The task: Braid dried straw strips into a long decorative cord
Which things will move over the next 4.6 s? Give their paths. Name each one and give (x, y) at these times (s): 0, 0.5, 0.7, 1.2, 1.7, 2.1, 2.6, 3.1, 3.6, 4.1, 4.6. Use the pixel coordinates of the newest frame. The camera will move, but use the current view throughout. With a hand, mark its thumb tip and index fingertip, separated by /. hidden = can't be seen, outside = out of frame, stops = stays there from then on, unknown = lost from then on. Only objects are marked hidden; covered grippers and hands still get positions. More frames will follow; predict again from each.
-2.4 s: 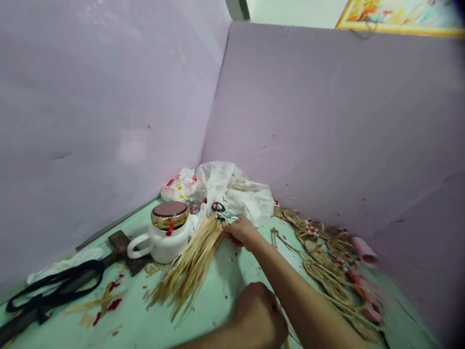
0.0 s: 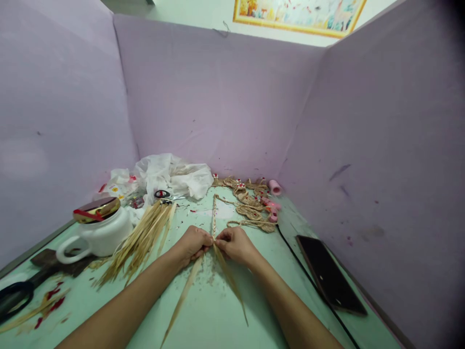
dried straw strip: (244, 260) (243, 273) (200, 293) (193, 285) (196, 295) (205, 295) hidden hidden hidden hidden hidden
left hand: (214, 242)/(209, 247) (215, 242)/(214, 245) (215, 241)/(215, 245) (214, 242)/(210, 247) (213, 245)/(213, 247) (207, 246)/(206, 252) (222, 258)/(218, 263) (214, 247)/(213, 250) (215, 247)/(213, 251) (213, 247)/(209, 249) (215, 247)/(214, 250)
right hand: (217, 243)/(215, 248) (217, 242)/(219, 244) (215, 241)/(221, 241) (215, 243)/(221, 240) (216, 242)/(218, 243) (214, 244)/(216, 247) (214, 245)/(218, 246) (215, 246)/(215, 243) (220, 246)/(222, 249) (212, 254)/(215, 260) (214, 244)/(221, 247)

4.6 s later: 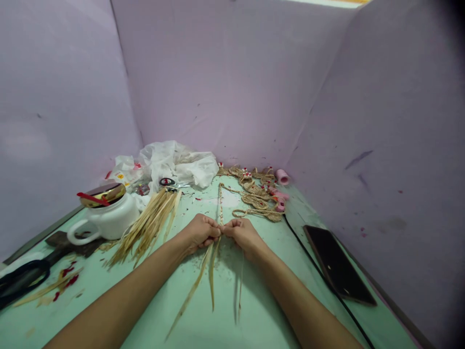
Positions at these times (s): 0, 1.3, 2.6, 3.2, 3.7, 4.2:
left hand: (221, 234)/(219, 236) (203, 264)/(201, 265) (222, 238)/(216, 242) (224, 231)/(223, 236) (222, 239)/(219, 240) (221, 237)/(214, 238)
right hand: (219, 230)/(226, 233) (221, 233)/(223, 234) (223, 230)/(226, 231) (222, 233)/(223, 236) (230, 241)/(225, 244) (229, 225)/(230, 236)

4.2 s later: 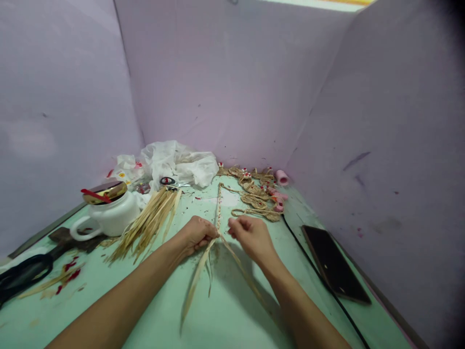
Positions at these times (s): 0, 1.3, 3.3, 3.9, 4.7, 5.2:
braided straw cord: (218, 221) (217, 219) (217, 225) (216, 224) (215, 228) (219, 256)
left hand: (219, 235)/(213, 236) (218, 251)/(219, 256) (219, 238)/(212, 240) (217, 239)/(211, 240) (217, 244)/(215, 243) (221, 239)/(222, 237)
right hand: (228, 224)/(229, 235) (218, 235)/(220, 237) unknown

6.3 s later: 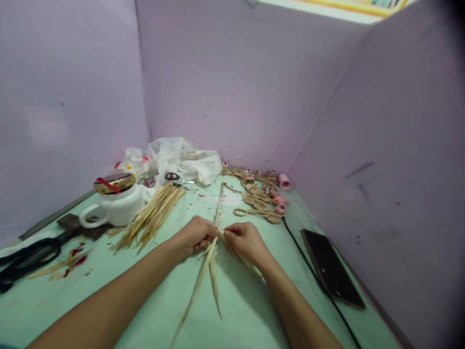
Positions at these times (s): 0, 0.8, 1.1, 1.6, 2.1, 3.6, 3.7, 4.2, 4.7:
dried straw strip: (246, 262) (244, 263) (239, 281) (235, 278) (245, 285) hidden hidden hidden hidden
left hand: (219, 234)/(214, 237) (221, 234)/(216, 238) (219, 237)/(216, 240) (212, 239)/(209, 246) (222, 237)/(216, 247) (221, 238)/(219, 242) (219, 240)/(218, 243) (219, 236)/(216, 236) (216, 237)/(215, 239)

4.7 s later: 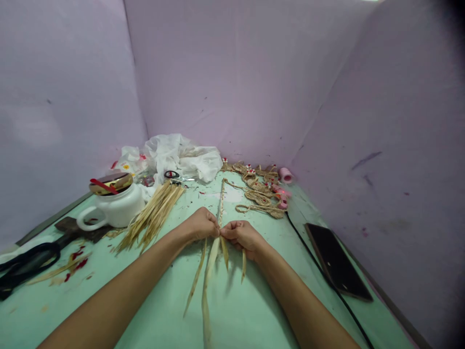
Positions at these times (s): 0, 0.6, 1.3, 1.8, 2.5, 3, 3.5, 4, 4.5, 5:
left hand: (218, 234)/(217, 236) (213, 235)/(213, 240) (228, 251)/(225, 252) (221, 238)/(222, 243) (222, 236)/(223, 244) (220, 241)/(223, 241) (221, 239)/(218, 242) (222, 238)/(222, 240) (224, 237)/(220, 240) (221, 255)/(218, 264)
right hand: (219, 232)/(226, 234) (217, 231)/(225, 235) (219, 231)/(226, 235) (222, 239)/(223, 237) (226, 237)/(225, 237) (224, 239)/(224, 237) (227, 240)/(225, 240) (223, 249)/(220, 255) (223, 238)/(228, 242) (223, 238)/(228, 240)

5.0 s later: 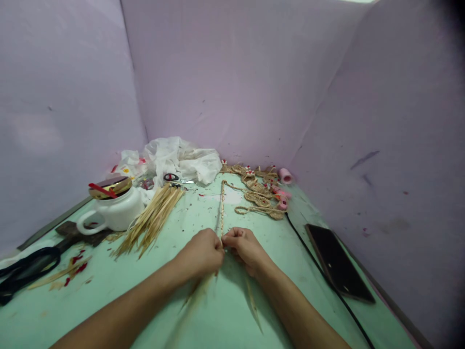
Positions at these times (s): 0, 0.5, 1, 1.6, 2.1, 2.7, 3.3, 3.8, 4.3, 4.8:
left hand: (220, 258)/(217, 267) (225, 240)/(226, 243) (221, 247)/(218, 249) (221, 242)/(217, 244) (214, 250)/(213, 257) (219, 243)/(217, 251) (221, 250)/(217, 251) (221, 249)/(218, 250) (218, 250)/(217, 253) (220, 262)/(219, 270)
right hand: (223, 240)/(227, 243) (223, 242)/(226, 243) (230, 249)/(226, 252) (230, 227)/(228, 235) (221, 245)/(226, 249) (221, 249)/(221, 249) (227, 250)/(222, 252) (221, 260)/(219, 269) (220, 248)/(226, 252) (221, 251)/(224, 250)

